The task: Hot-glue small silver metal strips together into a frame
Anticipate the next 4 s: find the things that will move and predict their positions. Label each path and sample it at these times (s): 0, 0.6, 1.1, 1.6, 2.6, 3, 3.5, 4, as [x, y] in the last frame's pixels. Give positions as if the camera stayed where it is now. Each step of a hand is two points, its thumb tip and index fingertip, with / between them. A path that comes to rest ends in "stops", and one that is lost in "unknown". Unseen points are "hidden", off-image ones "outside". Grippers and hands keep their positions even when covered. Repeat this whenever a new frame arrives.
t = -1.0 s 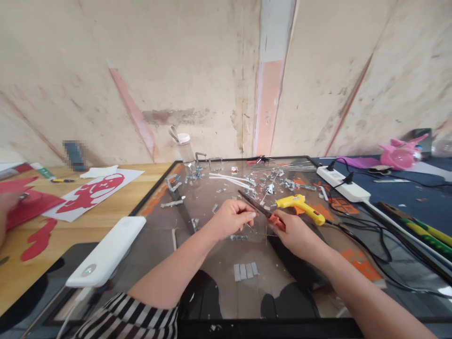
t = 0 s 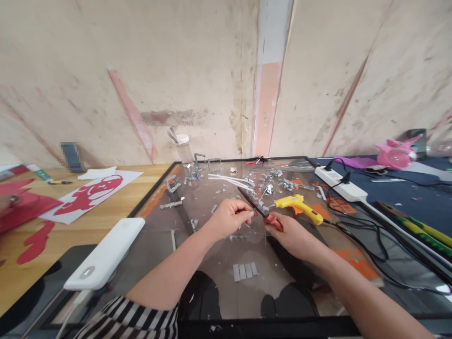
red-handled scissors: [263, 214] [262, 215] [264, 211] [265, 211] [257, 234] [257, 235] [273, 209] [266, 209]
small silver metal strip: [249, 222] [250, 222] [249, 223] [250, 222] [246, 218] [248, 219] [243, 211] [252, 219]
left hand: [254, 214]/[254, 221] [255, 215]/[254, 223] [256, 215]/[258, 219] [256, 216]/[258, 221] [250, 210]/[253, 211] [250, 211]/[254, 212] [244, 203]/[246, 202] [255, 209]/[256, 210]
right hand: [268, 225]/[268, 228] [266, 226]/[267, 230] [273, 222]/[271, 223] [273, 222]/[271, 223] [268, 242]/[272, 246] [265, 243]/[271, 249] [267, 233]/[265, 230] [258, 230]/[258, 223]

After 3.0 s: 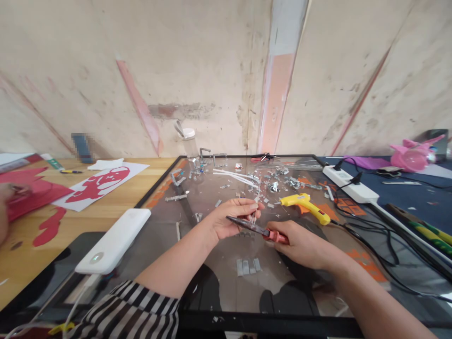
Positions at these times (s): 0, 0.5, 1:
red-handled scissors: [263, 232] [281, 206] [274, 206]
left hand: [257, 208]/[261, 209] [250, 199]/[252, 198] [262, 206]/[263, 206]
right hand: [270, 240]/[277, 247] [273, 230]/[272, 227] [264, 227]/[264, 220]

